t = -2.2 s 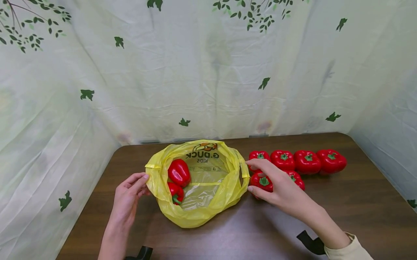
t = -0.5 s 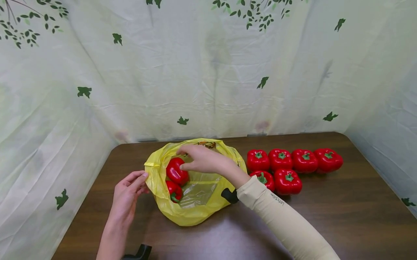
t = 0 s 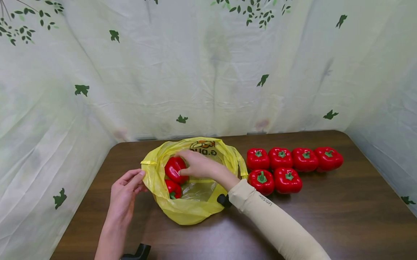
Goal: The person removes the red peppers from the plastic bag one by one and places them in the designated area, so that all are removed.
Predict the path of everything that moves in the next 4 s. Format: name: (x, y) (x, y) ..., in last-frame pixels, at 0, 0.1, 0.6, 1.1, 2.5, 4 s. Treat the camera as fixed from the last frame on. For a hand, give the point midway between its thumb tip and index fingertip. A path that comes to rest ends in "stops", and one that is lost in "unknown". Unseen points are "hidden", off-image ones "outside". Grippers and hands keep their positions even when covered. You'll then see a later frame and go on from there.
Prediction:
red bell pepper: (175, 169) (176, 169) (179, 172) (183, 172) (187, 166) (221, 178)
right hand: (170, 165) (169, 165) (171, 170) (176, 172) (181, 165) (219, 179)

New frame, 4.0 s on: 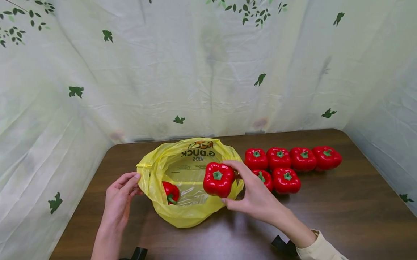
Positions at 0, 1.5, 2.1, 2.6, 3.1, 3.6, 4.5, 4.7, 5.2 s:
red bell pepper: (219, 180) (280, 178) (310, 183) (325, 187) (318, 187) (314, 184) (314, 182) stops
right hand: (216, 181) (277, 181) (305, 185) (320, 188) (313, 187) (312, 185) (311, 182) (314, 180) (314, 174)

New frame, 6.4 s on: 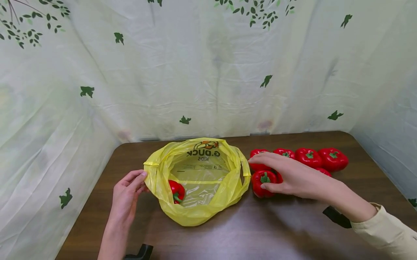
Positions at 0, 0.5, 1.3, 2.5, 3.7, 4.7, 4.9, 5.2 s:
red bell pepper: (175, 191) (175, 191) (175, 191) (176, 191) (175, 194) (188, 179) (191, 177) (194, 173)
right hand: (250, 176) (224, 172) (187, 172) (165, 187) (164, 192) (180, 179) (183, 177) (186, 172)

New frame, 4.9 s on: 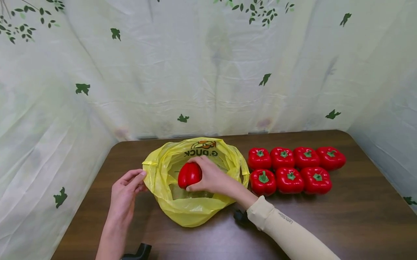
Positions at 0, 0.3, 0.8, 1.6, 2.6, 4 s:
red bell pepper: (190, 176) (192, 172) (198, 168) (211, 168) (248, 169) (335, 180)
right hand: (181, 176) (185, 171) (190, 167) (206, 165) (242, 163) (330, 168)

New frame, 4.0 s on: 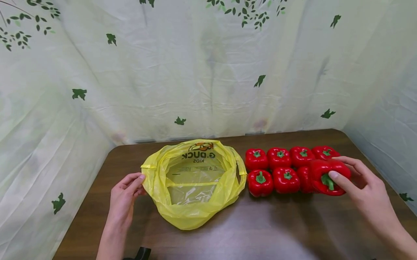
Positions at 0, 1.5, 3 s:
red bell pepper: (330, 178) (344, 180) (337, 180)
right hand: (325, 166) (342, 173) (335, 176)

